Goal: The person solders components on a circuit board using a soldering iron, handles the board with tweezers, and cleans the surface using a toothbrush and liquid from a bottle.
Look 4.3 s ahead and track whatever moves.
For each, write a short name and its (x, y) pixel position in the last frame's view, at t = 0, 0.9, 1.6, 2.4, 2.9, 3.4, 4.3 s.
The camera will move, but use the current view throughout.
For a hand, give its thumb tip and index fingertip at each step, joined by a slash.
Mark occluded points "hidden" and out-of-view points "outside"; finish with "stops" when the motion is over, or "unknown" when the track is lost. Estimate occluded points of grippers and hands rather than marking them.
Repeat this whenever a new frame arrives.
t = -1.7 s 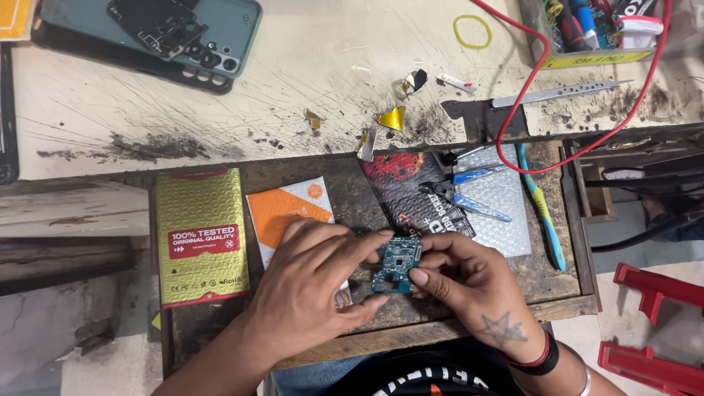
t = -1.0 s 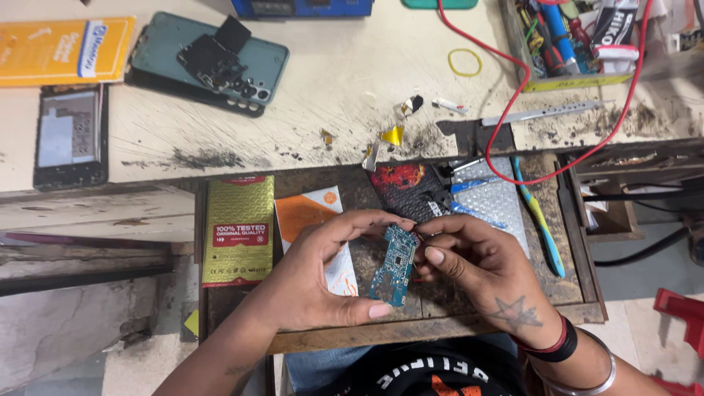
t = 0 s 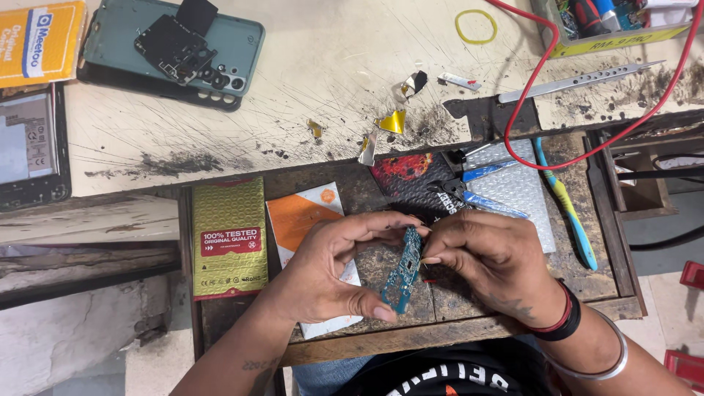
small blue circuit board: (404, 270) (404, 271) (396, 249) (391, 247) (406, 238) (412, 257) (380, 241)
left hand: (384, 322)/(411, 220) (386, 321)/(413, 222) (380, 297)/(400, 196) (359, 268)/(395, 205) (367, 227)/(402, 228) (394, 289)/(398, 223) (378, 286)/(359, 207)
right hand: (429, 259)/(434, 250) (431, 263)/(433, 251) (433, 285)/(437, 279) (438, 260)/(456, 240) (437, 250)/(446, 244) (441, 243)/(446, 231) (453, 225)/(457, 218)

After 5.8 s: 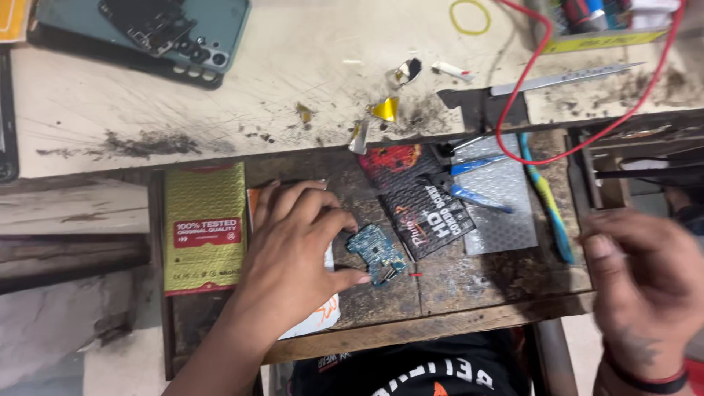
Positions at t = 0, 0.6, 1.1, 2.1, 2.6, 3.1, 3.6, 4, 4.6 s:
small blue circuit board: (376, 253) (375, 243) (371, 241) (366, 249) (362, 253) stops
long metal tweezers: (563, 78) (563, 78) (563, 78) (667, 45) (563, 240) (550, 238) (471, 271) (467, 268) (466, 266)
left hand: (365, 283)/(352, 228) (362, 270)/(355, 213) (358, 276)/(359, 201) (361, 234)/(351, 205) (441, 308)/(436, 255) (358, 233)/(363, 222) (360, 264)/(360, 228) stops
right hand: (602, 239)/(605, 236) (506, 220)/(516, 203) (666, 208)/(686, 203) outside (565, 261)/(545, 241) (505, 248)/(512, 233) (425, 268)/(435, 252) (422, 267)/(433, 251) (421, 271)/(428, 252)

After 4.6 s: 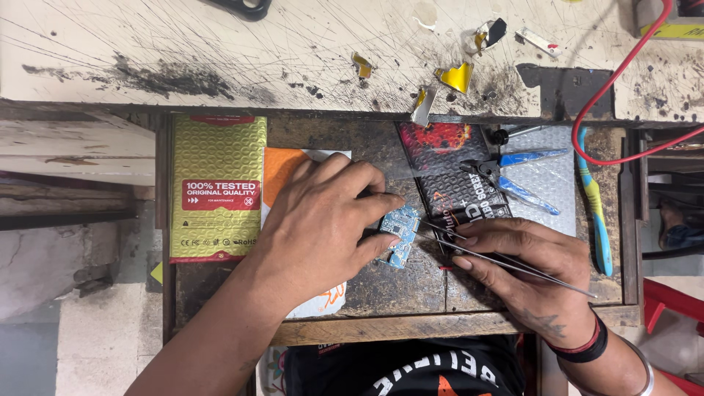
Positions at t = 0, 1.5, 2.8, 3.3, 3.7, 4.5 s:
long metal tweezers: (506, 260) (525, 268) (499, 294) (501, 285) (504, 282) (518, 280)
left hand: (395, 246)/(395, 207) (395, 262)/(406, 201) (389, 278)/(399, 202) (390, 275)/(395, 195) (395, 272)/(406, 196) (406, 272)/(413, 195)
right hand: (462, 260)/(474, 241) (487, 260)/(493, 259) (453, 289)/(468, 284) (455, 281)/(469, 276) (459, 276)/(476, 274) (474, 272)/(492, 272)

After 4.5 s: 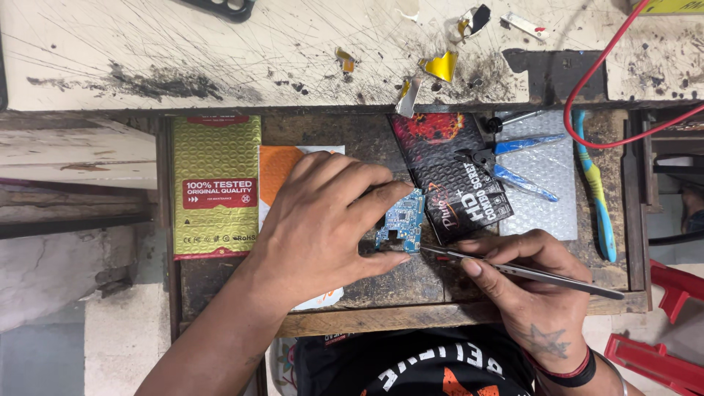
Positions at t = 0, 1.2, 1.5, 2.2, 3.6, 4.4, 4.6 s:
small blue circuit board: (401, 221) (417, 218) (417, 218) (421, 220) (427, 226) stops
long metal tweezers: (521, 272) (533, 291) (530, 296) (519, 277) (511, 238) (506, 232) (505, 234)
left hand: (401, 265)/(404, 189) (415, 263)/(420, 184) (415, 262)/(417, 182) (419, 266)/(418, 179) (441, 263)/(438, 190) (440, 264)/(443, 199) (439, 265)/(444, 201)
right hand: (472, 264)/(490, 264) (484, 277)/(509, 273) (482, 278)/(505, 279) (463, 260)/(468, 245) (448, 249)/(450, 241) (445, 245)/(450, 237) (445, 244)/(451, 236)

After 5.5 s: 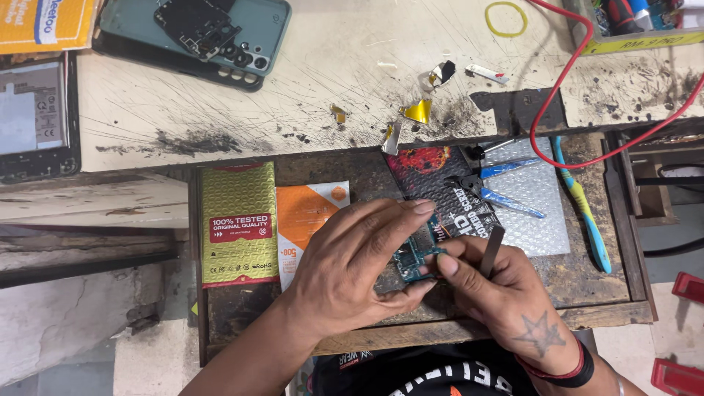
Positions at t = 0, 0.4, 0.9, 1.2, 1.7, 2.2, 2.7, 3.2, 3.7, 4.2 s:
long metal tweezers: (489, 255) (492, 249) (497, 254) (496, 254) (497, 255) (498, 254) (507, 251) (503, 256) (502, 258) (503, 264)
left hand: (425, 287)/(421, 208) (426, 292)/(420, 207) (429, 297)/(416, 204) (429, 303)/(417, 206) (429, 307)/(418, 208) (431, 310)/(418, 208) (430, 306)/(416, 207) (429, 303)/(415, 206) (426, 304)/(415, 209) (431, 298)/(419, 212)
right hand: (446, 264)/(428, 268) (452, 257)/(436, 267) (458, 263)/(438, 263) (456, 262)/(438, 264) (458, 263)/(438, 267) (459, 262)/(438, 271) (484, 254)/(445, 248) (461, 263)/(447, 269) (458, 265)/(445, 271) (455, 272)/(446, 273)

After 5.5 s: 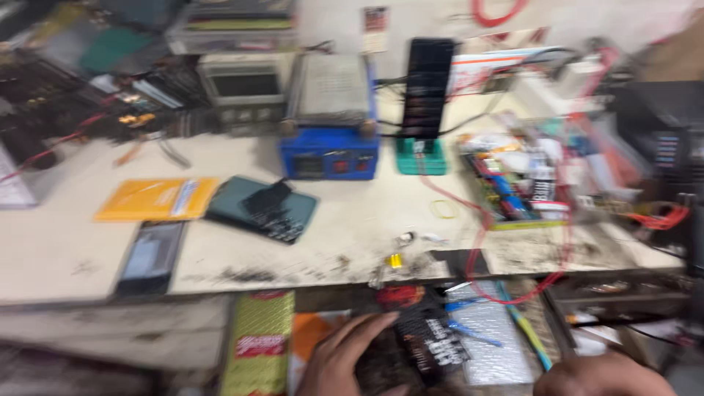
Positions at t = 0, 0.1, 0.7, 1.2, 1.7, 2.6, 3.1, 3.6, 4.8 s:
small blue circuit board: (398, 358) (397, 357) (387, 348) (392, 350) (396, 355) (399, 356) stops
long metal tweezers: hidden hidden (510, 395) outside outside (521, 384) outside outside outside
left hand: (395, 386)/(385, 319) outside/(390, 318) (391, 383)/(386, 316) (394, 385)/(392, 320) (396, 390)/(395, 326) (398, 391)/(392, 319) (400, 391)/(394, 318) (401, 394)/(395, 321) outside/(397, 322)
right hand: (533, 359)/(516, 344) (522, 367)/(504, 362) outside/(494, 390) outside outside (505, 390)/(511, 379) outside/(502, 388) outside/(492, 392) outside

